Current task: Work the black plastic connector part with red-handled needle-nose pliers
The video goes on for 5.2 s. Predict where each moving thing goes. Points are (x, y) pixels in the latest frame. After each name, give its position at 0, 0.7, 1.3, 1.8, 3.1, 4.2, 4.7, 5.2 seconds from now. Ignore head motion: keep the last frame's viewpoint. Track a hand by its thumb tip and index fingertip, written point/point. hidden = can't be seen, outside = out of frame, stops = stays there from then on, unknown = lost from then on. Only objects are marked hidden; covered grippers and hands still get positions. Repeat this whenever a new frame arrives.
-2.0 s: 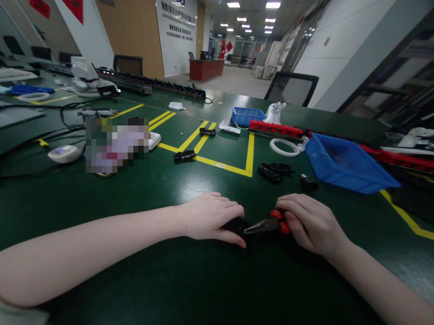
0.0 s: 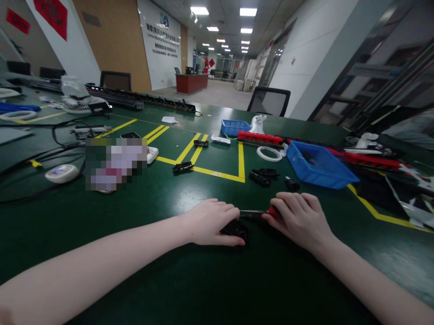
red-handled needle-nose pliers: (269, 215) (274, 229) (283, 231) (294, 243) (288, 256) (287, 258) (288, 257) (291, 256)
left hand: (245, 246)/(234, 223) (246, 251)/(233, 227) (247, 247)/(232, 227) (246, 244)/(234, 227) (246, 254)/(239, 230) (244, 256)/(239, 232) (241, 249)/(240, 232) (243, 251)/(241, 230)
right hand: (266, 211)/(271, 204) (276, 241)/(275, 220) (290, 245)/(295, 219) (305, 255)/(305, 225) (297, 269)/(297, 240) (297, 271)/(291, 242) (296, 268)/(292, 242) (303, 265)/(296, 240)

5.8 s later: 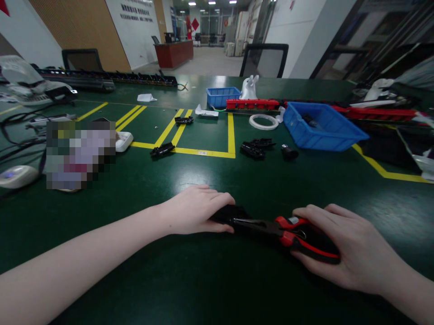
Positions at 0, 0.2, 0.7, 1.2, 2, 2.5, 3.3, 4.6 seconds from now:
right hand: (295, 246)/(291, 216) (294, 246)/(290, 217) (298, 241)/(294, 215) (292, 246)/(288, 219) (298, 239)/(293, 214) (293, 243)/(291, 212) (300, 236)/(292, 208) (297, 241)/(292, 211)

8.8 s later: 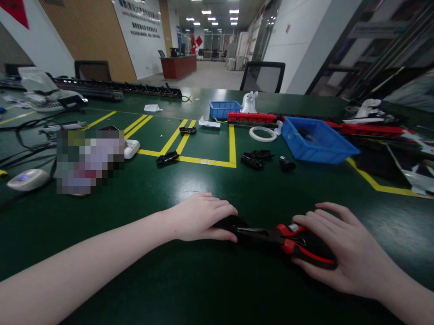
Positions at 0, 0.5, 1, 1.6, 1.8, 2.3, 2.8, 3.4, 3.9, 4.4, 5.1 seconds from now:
right hand: (296, 252)/(292, 222) (296, 251)/(291, 222) (297, 246)/(288, 223) (299, 246)/(290, 221) (298, 245)/(285, 216) (296, 243)/(283, 217) (297, 241)/(284, 215) (293, 246)/(284, 218) (292, 249)/(284, 221) (292, 249)/(285, 221) (292, 244)/(284, 221)

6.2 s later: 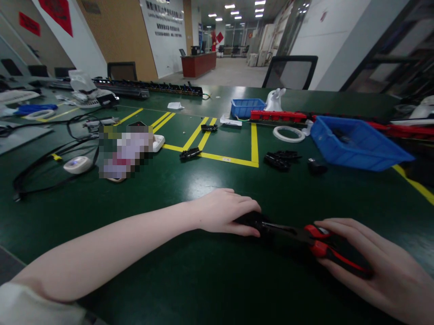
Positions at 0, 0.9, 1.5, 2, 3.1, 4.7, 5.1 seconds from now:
red-handled needle-nose pliers: (315, 240) (314, 234) (312, 231) (312, 224) (314, 212) (314, 220) (302, 213)
black plastic connector part: (250, 221) (253, 223) (249, 212) (249, 211) (250, 225) (255, 222) (247, 218)
left hand: (259, 238)/(258, 216) (258, 239)/(257, 216) (254, 220)/(251, 198) (254, 228)/(258, 185) (245, 229)/(269, 209) (231, 151)/(234, 142) (253, 234)/(256, 205)
right hand: (323, 253)/(315, 226) (323, 249)/(315, 218) (320, 245)/(315, 215) (320, 236)/(316, 209) (320, 225)/(324, 198) (314, 232)/(318, 204) (298, 222)/(305, 200)

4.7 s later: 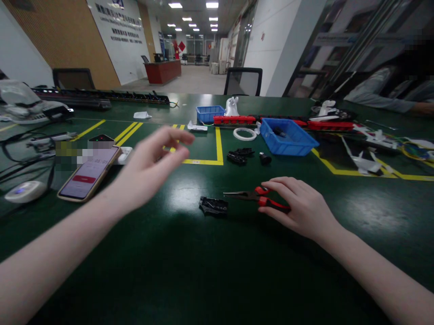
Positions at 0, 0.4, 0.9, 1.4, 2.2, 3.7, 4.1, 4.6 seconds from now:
red-handled needle-nose pliers: (260, 197) (251, 193) (250, 204) (248, 205) (250, 204) (249, 207) (255, 201) (252, 204)
left hand: (187, 154)/(192, 146) (221, 218)/(221, 195) (222, 219)/(217, 210) (222, 223)/(217, 211) (222, 221)/(216, 210) (221, 222)/(220, 206) (219, 220)/(226, 194) (218, 219)/(223, 190)
right hand: (261, 206)/(261, 184) (250, 201)/(252, 183) (251, 212)/(252, 192) (249, 212)/(249, 192) (251, 212)/(251, 191) (250, 214)/(248, 192) (256, 208)/(255, 185) (256, 209)/(252, 186)

